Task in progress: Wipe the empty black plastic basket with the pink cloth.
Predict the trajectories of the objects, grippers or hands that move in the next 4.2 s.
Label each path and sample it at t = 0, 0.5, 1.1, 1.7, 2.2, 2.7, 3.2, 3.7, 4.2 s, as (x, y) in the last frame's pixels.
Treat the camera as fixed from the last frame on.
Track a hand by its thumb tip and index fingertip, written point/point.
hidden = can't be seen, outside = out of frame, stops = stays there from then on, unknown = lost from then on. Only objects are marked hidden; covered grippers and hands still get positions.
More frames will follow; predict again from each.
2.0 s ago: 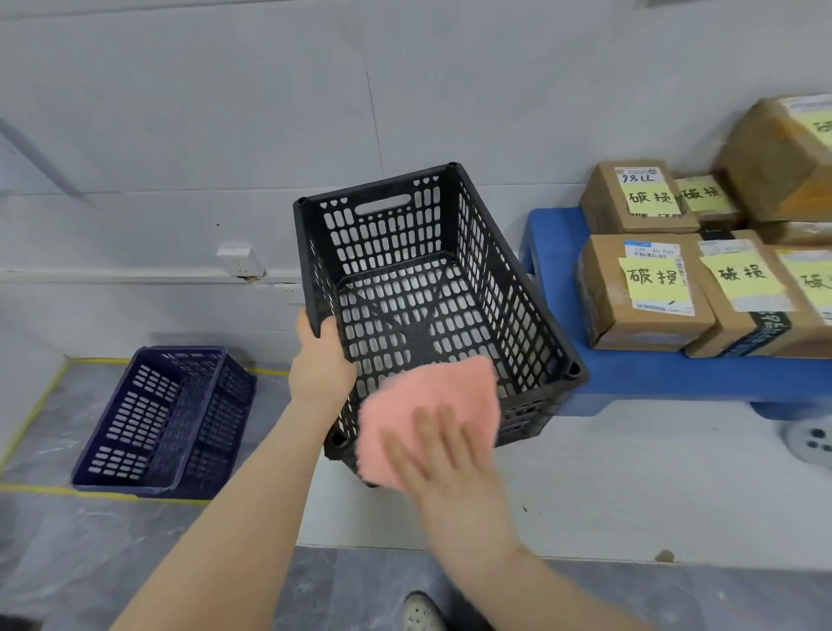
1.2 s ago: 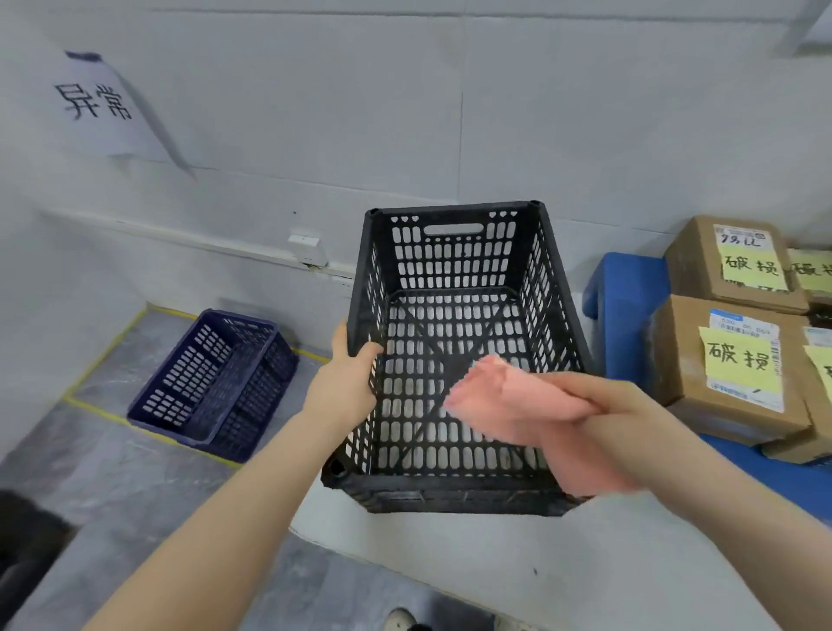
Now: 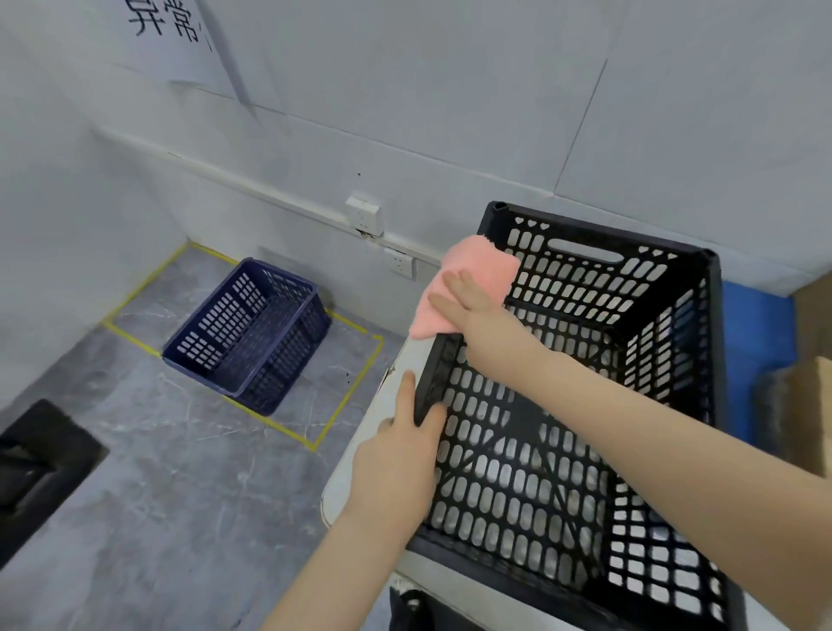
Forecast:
black plastic basket: (566, 416) (577, 413) (564, 423) (568, 422) (568, 429) (562, 436) (561, 420) stops
pink cloth: (465, 280) (432, 372) (482, 227) (402, 442) (456, 284) (451, 307) (464, 265) (458, 275) (452, 287)
left hand: (418, 448)/(439, 398) (416, 498)/(415, 477) (426, 504)/(420, 488) (452, 539)/(421, 489) (474, 536)/(452, 488) (536, 552)/(498, 538) (533, 551)/(495, 555) (531, 564)/(496, 563) (534, 565)/(501, 562)
right hand: (480, 328)/(433, 284) (456, 433)/(387, 394) (510, 272)/(455, 235) (423, 517)/(349, 491) (497, 311)/(432, 292) (478, 350)/(413, 325) (491, 293)/(444, 276) unknown

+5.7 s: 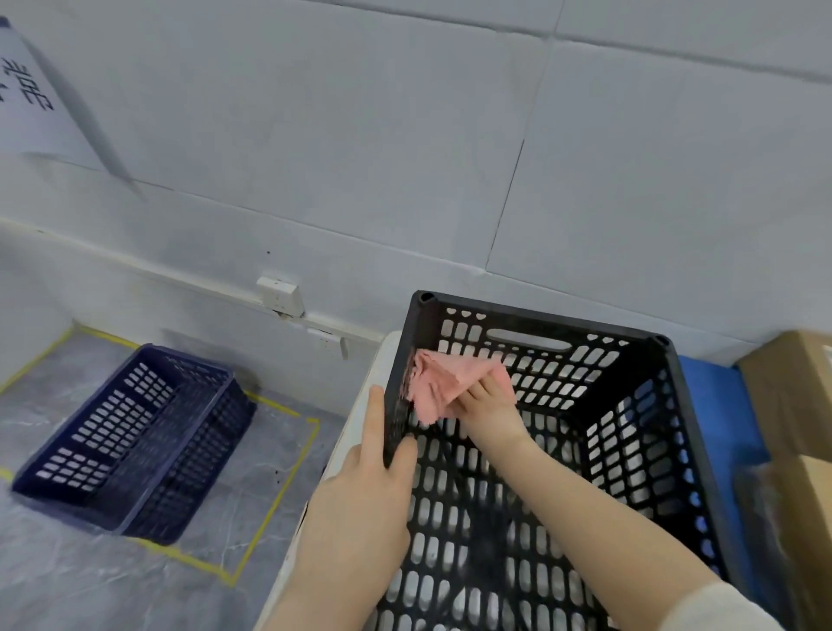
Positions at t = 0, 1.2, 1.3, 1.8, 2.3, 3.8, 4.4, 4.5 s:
black plastic basket: (526, 481) (526, 487) (526, 490) (527, 508) (525, 505) (532, 492) (528, 501) (526, 503)
pink cloth: (452, 381) (502, 405) (503, 404) (588, 309) (595, 372) (437, 398) (486, 332) (519, 245)
left hand: (361, 543)/(399, 479) (369, 525)/(396, 487) (378, 499)/(403, 467) (381, 489)/(402, 453) (359, 524)/(391, 495) (379, 488)/(401, 465) (358, 536)/(389, 499) (358, 542)/(389, 501)
right hand: (478, 419)/(440, 376) (533, 440)/(520, 425) (538, 435)/(517, 419) (609, 380)/(593, 349) (563, 447)/(587, 380) (452, 441)/(424, 382) (560, 302)/(517, 282) (596, 285)/(577, 210)

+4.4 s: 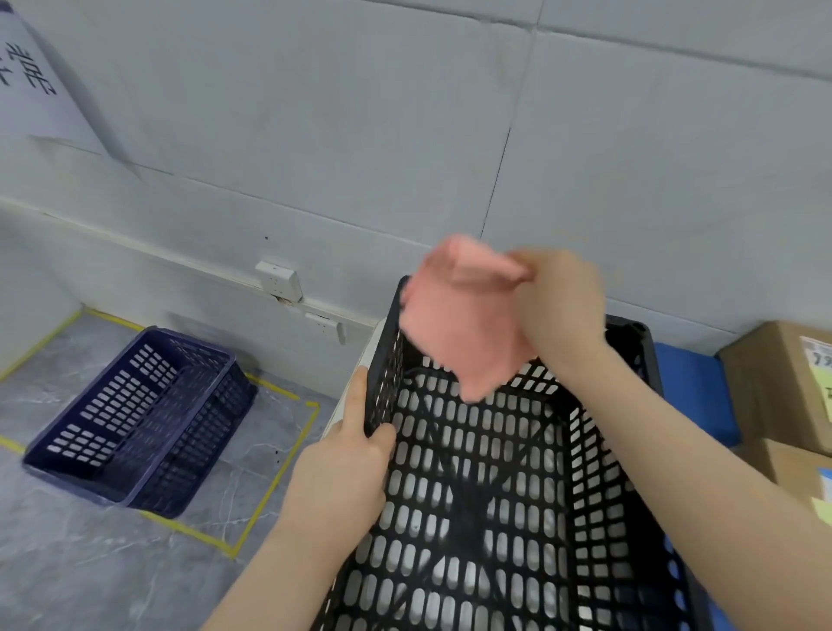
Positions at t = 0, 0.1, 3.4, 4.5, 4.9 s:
black plastic basket: (501, 475) (498, 477) (498, 476) (488, 521) (489, 530)
pink cloth: (465, 316) (496, 232) (611, 371) (598, 389) hidden
left hand: (341, 504)/(370, 470) (340, 508)/(370, 472) (352, 475)/(376, 464) (364, 456)/(376, 449) (367, 454)/(380, 443)
right hand: (536, 288)/(497, 269) (567, 272)/(550, 199) (550, 393)/(563, 376) (600, 374)/(604, 387) unknown

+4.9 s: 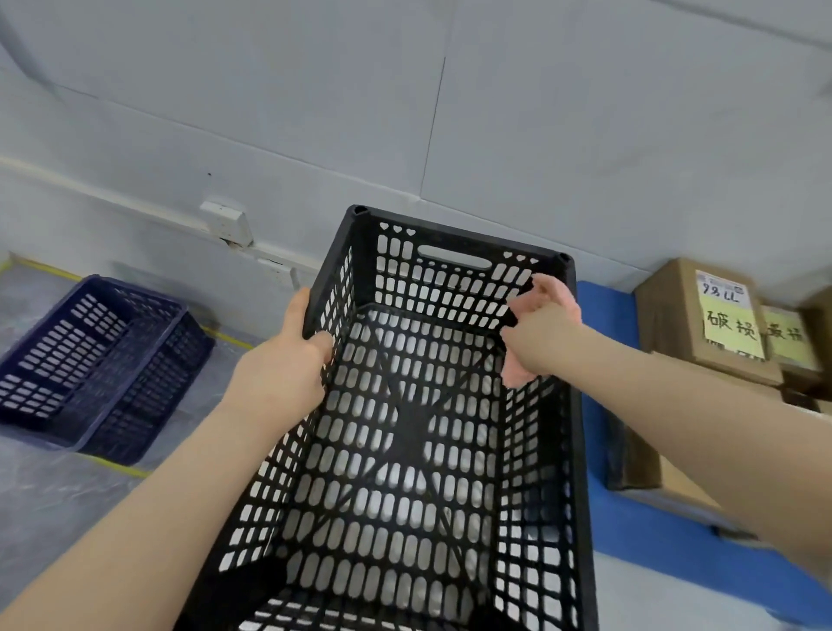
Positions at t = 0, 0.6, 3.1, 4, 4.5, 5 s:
pink cloth: hidden hidden (498, 464) (494, 529) (530, 557) (482, 619)
left hand: (303, 367)/(316, 358) (302, 368)/(317, 355) (305, 367)/(318, 355) (304, 365)/(318, 358) (311, 382)/(307, 359) (260, 462)/(278, 423)

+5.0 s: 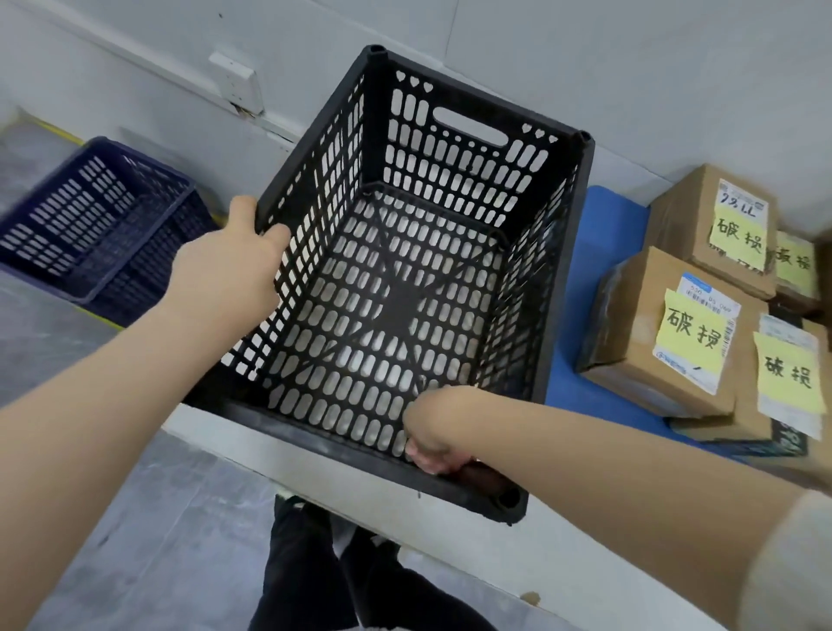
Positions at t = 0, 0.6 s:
pink cloth: (435, 453) (499, 440)
right hand: (434, 450)/(431, 446) (515, 412)/(520, 440)

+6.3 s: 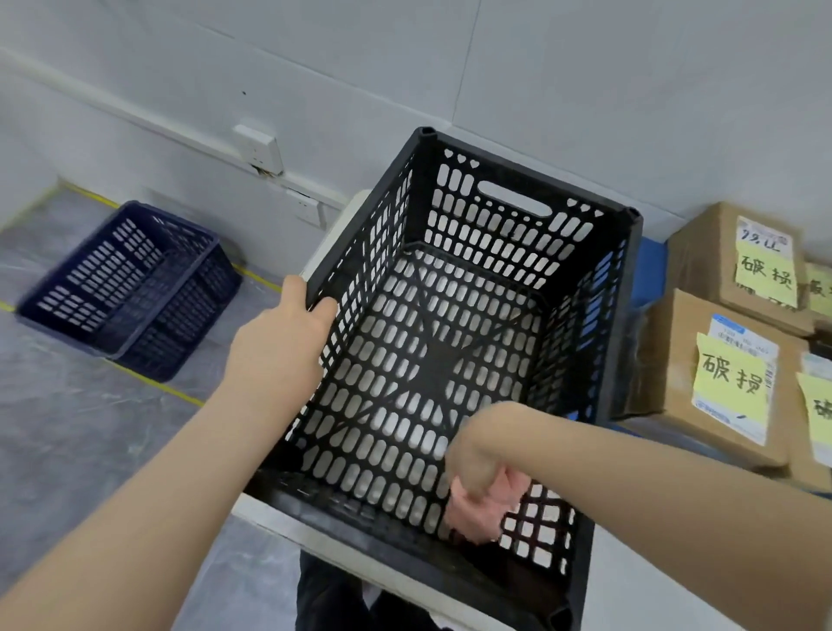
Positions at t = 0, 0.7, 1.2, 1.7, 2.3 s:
black plastic basket: (449, 371) (454, 329) (439, 328) (437, 323) (442, 327)
pink cloth: (485, 505) (420, 375) (303, 432) (328, 435) (325, 439)
left hand: (287, 349)/(312, 318) (292, 328)/(308, 298) (278, 336)/(305, 314) stops
right hand: (474, 518)/(466, 508) (413, 354)/(404, 358) (325, 438)/(323, 446) (352, 439)/(333, 469) (366, 441)/(369, 458)

